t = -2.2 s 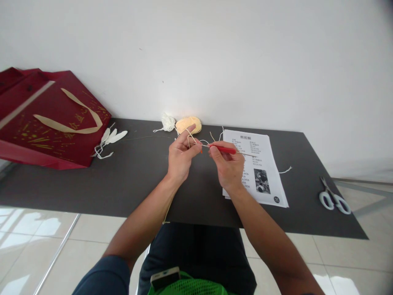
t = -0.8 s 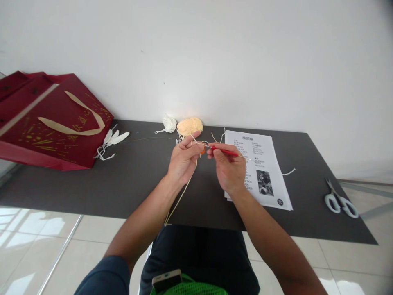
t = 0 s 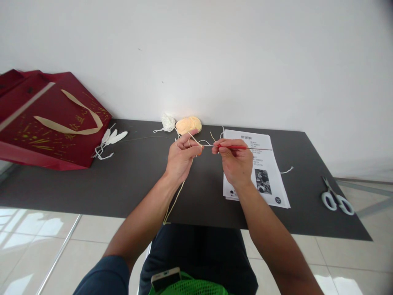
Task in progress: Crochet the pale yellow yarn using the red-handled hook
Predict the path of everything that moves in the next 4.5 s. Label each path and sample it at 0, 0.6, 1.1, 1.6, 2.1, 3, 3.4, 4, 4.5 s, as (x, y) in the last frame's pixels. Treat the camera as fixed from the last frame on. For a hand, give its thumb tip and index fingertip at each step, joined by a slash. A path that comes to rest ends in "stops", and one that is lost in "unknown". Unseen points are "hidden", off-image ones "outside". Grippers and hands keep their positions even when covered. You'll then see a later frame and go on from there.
red-handled crochet hook: (235, 147) (236, 145) (236, 144) (229, 144) (222, 146) stops
pale yellow yarn strand with stitches: (201, 147) (203, 152) (203, 158) (203, 153) (203, 146) (200, 148) (202, 145) stops
left hand: (204, 148)/(199, 131) (207, 156)/(206, 136) (204, 161)/(211, 145) (206, 153)/(206, 145) (206, 148)/(200, 128) (206, 150)/(200, 132) (203, 149)/(199, 134) (206, 148)/(199, 136) (206, 148)/(199, 138)
right hand: (220, 146)/(223, 146) (222, 146)/(224, 146) (224, 148)/(225, 148) (222, 143)/(221, 145) (216, 143)/(215, 143) stops

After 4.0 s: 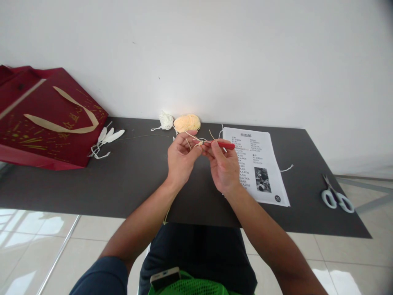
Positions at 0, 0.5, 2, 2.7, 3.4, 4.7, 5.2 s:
red-handled crochet hook: (223, 145) (222, 144) (233, 143) (227, 157) (216, 166) (234, 143) (214, 160)
pale yellow yarn strand with stitches: (201, 143) (201, 144) (199, 146) (199, 147) (196, 145) (202, 148) (200, 151)
left hand: (205, 146)/(197, 134) (204, 146)/(197, 136) (201, 146)/(194, 135) (198, 147)/(190, 137) (196, 145)/(187, 137) (206, 149)/(201, 134) (200, 152)/(198, 137)
right hand: (215, 140)/(215, 143) (212, 143)/(213, 143) (218, 144)/(223, 143) (211, 153)/(214, 151) (204, 160)/(205, 156) (218, 145)/(220, 144) (207, 158)/(202, 158)

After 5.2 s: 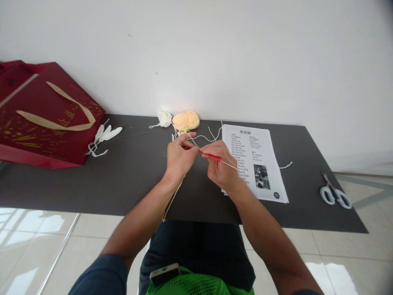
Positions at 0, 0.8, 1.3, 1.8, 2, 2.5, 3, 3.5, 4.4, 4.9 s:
red-handled crochet hook: (212, 157) (230, 136) (227, 139) (224, 139) (226, 140) (225, 143) (215, 158) (215, 157) (214, 162) (227, 142)
pale yellow yarn strand with stitches: (198, 148) (205, 148) (199, 142) (197, 141) (198, 143) (197, 141) (199, 140) (199, 141) (199, 142) (196, 140)
left hand: (199, 149)/(197, 134) (208, 152)/(206, 140) (204, 145)/(201, 140) (202, 144)/(196, 126) (202, 144)/(197, 125) (202, 142)/(195, 125) (200, 138)/(192, 124) (199, 137)/(191, 122) (199, 137)/(196, 127) (200, 141)/(195, 125)
right hand: (206, 155)/(201, 155) (219, 137)/(223, 138) (216, 137)/(216, 139) (213, 137)/(213, 139) (213, 140)/(216, 136) (213, 137)/(215, 140) (205, 152)/(203, 142) (204, 152)/(201, 143) (203, 154)/(199, 146) (213, 141)/(220, 139)

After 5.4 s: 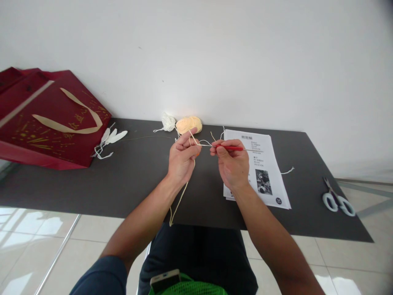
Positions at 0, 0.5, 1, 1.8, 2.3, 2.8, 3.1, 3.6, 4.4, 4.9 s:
red-handled crochet hook: (231, 147) (236, 150) (235, 150) (233, 149) (224, 148) (222, 149) (222, 150) (223, 149) (235, 148) (236, 152)
pale yellow yarn strand with stitches: (198, 146) (199, 151) (202, 160) (203, 161) (203, 148) stops
left hand: (203, 147)/(198, 129) (203, 155)/(205, 138) (205, 166)/(212, 152) (206, 165)/(210, 153) (209, 151)/(207, 133) (208, 151)/(205, 136) (207, 150)/(203, 136) (205, 149)/(200, 134) stops
right hand: (217, 147)/(224, 145) (217, 151)/(224, 149) (219, 156)/(226, 151) (225, 153)/(228, 149) (215, 146)/(219, 144) (213, 146)/(214, 146) (212, 146)/(214, 146) (214, 146)/(216, 146) (221, 147)/(227, 147) (217, 151)/(225, 149)

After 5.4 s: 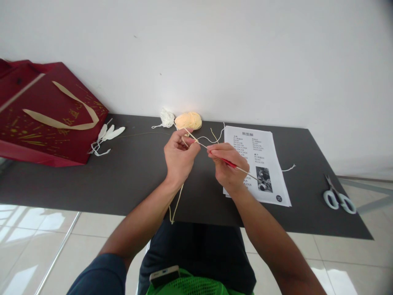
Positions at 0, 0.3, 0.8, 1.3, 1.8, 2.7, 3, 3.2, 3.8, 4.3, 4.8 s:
red-handled crochet hook: (225, 161) (219, 165) (212, 167) (223, 154) (233, 143) (234, 139) (229, 141) (228, 141) (225, 144) stops
pale yellow yarn strand with stitches: (198, 143) (198, 142) (198, 140) (198, 140) (203, 146) (209, 155) (205, 148) (203, 145) (202, 143) stops
left hand: (198, 143)/(192, 131) (198, 142)/(192, 131) (200, 140)/(193, 129) (201, 140)/(198, 129) (207, 149)/(204, 135) (211, 157)/(214, 140) (209, 152)/(207, 142) (208, 148)/(205, 142) (207, 144)/(199, 124) (204, 143)/(201, 130) (205, 144)/(199, 125)
right hand: (210, 155)/(212, 154) (207, 159)/(204, 156) (204, 160)/(200, 152) (208, 151)/(210, 145) (217, 144)/(218, 143) (225, 138)/(227, 141) (223, 137)/(222, 141) (222, 136)/(220, 140) (218, 138)/(218, 143) stops

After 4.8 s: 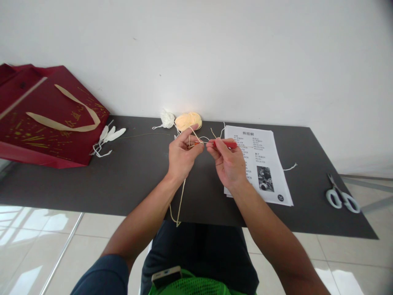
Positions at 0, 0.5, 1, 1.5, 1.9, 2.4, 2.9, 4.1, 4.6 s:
red-handled crochet hook: (225, 143) (220, 158) (224, 148) (235, 143) (238, 144) (239, 141) (235, 143) (227, 142) (224, 145)
pale yellow yarn strand with stitches: (201, 143) (202, 142) (201, 141) (200, 142) (200, 145) (202, 154) (201, 160) (202, 154) (204, 144)
left hand: (205, 145)/(199, 125) (206, 142)/(197, 124) (204, 141)/(200, 128) (204, 143)/(200, 127) (203, 147)/(202, 128) (204, 158)/(212, 139) (202, 163)/(214, 149) (204, 156)/(202, 150) (205, 145)/(198, 122)
right hand: (217, 137)/(218, 143) (209, 151)/(207, 143) (212, 147)/(213, 142) (221, 141)/(224, 140) (220, 144)/(224, 143) (226, 143)/(227, 144) (225, 146)/(226, 146) (221, 140)/(221, 144) (217, 139)/(216, 143)

